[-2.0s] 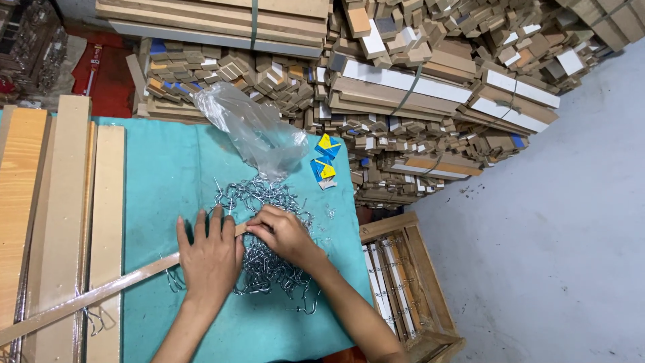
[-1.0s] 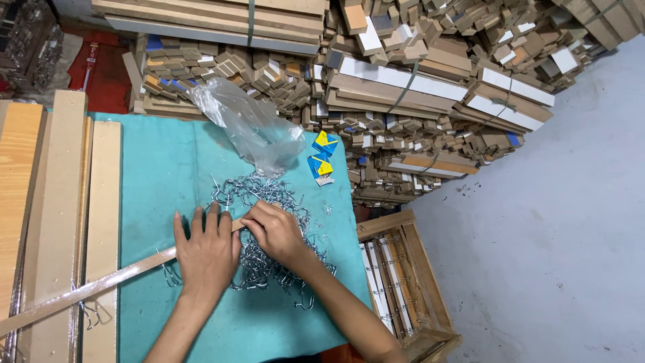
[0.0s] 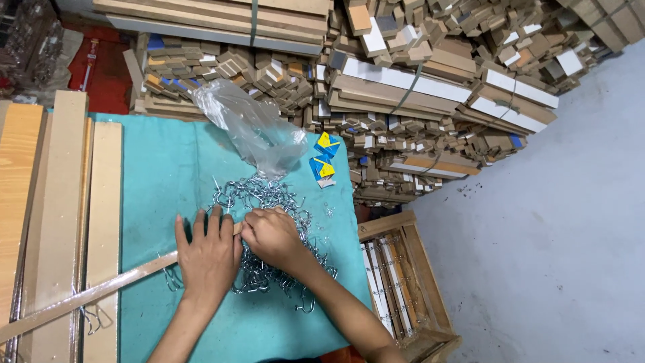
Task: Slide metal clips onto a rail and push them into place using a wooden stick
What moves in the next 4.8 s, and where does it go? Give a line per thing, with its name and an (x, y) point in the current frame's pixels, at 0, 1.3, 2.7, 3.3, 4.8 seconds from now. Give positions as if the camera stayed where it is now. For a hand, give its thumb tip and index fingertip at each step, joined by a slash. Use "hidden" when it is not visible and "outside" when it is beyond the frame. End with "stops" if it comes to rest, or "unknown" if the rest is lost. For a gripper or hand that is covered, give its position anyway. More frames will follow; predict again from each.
long thin wooden rail with metal hooks: (138, 272) (141, 270) (166, 252) (215, 214) (223, 211)
left hand: (239, 234)/(229, 219) (237, 233)/(228, 221) (191, 255)/(176, 245) (251, 208)/(235, 196) (311, 235)/(319, 209)
right hand: (243, 222)/(253, 231) (247, 224)/(253, 227) (238, 233)/(234, 213) (303, 200)/(282, 176) (334, 213)/(335, 209)

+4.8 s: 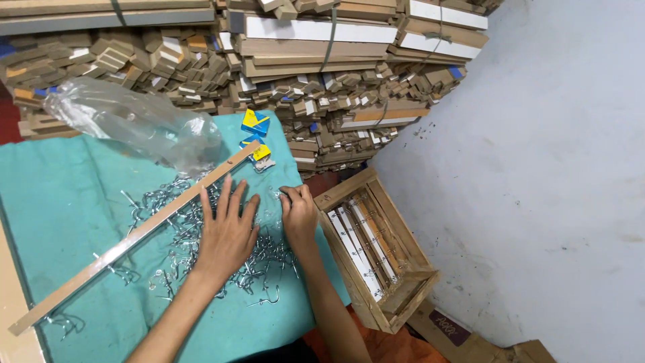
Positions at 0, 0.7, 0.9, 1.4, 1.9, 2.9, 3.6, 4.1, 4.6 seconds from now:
left hand: (256, 228)/(257, 199) (183, 264)/(189, 248) (103, 286)/(84, 266) (91, 292)/(76, 280) (96, 286)/(77, 278) (85, 285)/(64, 289) (87, 288)/(62, 294) (85, 284)/(62, 288) (88, 285)/(64, 289)
right hand: (280, 196)/(280, 191) (240, 204)/(239, 204) (166, 236)/(159, 237) (76, 280)/(78, 284) (71, 287)/(88, 284) (86, 283)/(74, 287) (92, 284)/(73, 286) (74, 287)/(88, 281) (74, 279)/(92, 283)

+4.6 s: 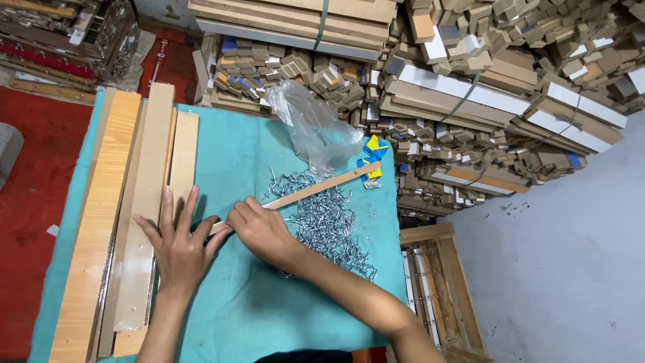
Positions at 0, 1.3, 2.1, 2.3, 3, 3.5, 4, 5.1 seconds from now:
right hand: (228, 215)/(236, 224) (227, 214)/(233, 219) (232, 227)/(223, 218) (233, 223)/(231, 218) (229, 218)/(237, 218) (237, 219)/(236, 220) (236, 220)/(234, 223) (235, 218)/(235, 216)

